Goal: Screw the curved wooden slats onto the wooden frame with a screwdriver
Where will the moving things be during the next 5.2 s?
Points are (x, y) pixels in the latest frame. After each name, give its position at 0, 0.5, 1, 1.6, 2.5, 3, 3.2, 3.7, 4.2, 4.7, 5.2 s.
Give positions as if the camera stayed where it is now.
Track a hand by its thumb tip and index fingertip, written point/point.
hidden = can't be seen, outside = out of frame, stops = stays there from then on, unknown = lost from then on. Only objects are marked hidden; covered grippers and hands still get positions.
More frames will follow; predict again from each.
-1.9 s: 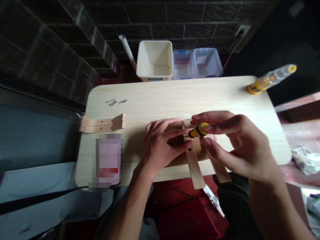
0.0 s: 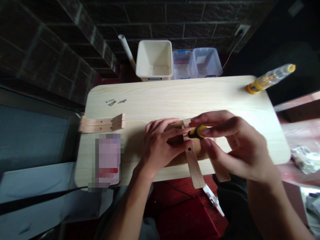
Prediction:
right hand: (204, 148)/(204, 142) (205, 146)/(206, 138) (204, 147)/(206, 139) (205, 147)/(207, 137) (205, 146)/(208, 138) (204, 146)/(210, 139) (206, 145)/(208, 138) (206, 143)/(209, 136) (205, 145)/(209, 138) (207, 144)/(208, 136) (208, 141)/(207, 133)

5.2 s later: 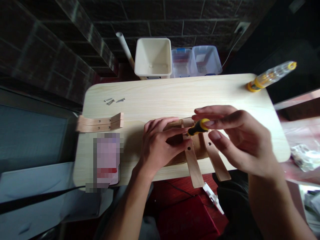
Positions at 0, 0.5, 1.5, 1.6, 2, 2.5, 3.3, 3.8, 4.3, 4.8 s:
right hand: (208, 140)/(206, 132) (206, 145)/(208, 138) (210, 139)/(206, 131) (210, 142)/(208, 135) (205, 146)/(206, 137) (206, 144)/(207, 137) (204, 146)/(205, 138) (204, 145)/(204, 137) (202, 147)/(206, 138) (204, 144)/(207, 135)

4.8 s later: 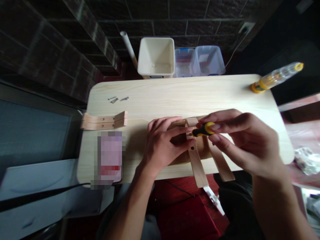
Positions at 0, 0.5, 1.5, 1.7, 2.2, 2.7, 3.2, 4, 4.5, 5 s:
right hand: (209, 144)/(214, 135) (215, 138)/(215, 131) (210, 144)/(212, 134) (212, 143)/(212, 132) (224, 138)/(214, 132) (207, 145)/(209, 141) (210, 142)/(208, 135) (214, 140)/(208, 128) (211, 152)/(206, 139) (207, 151)/(205, 144)

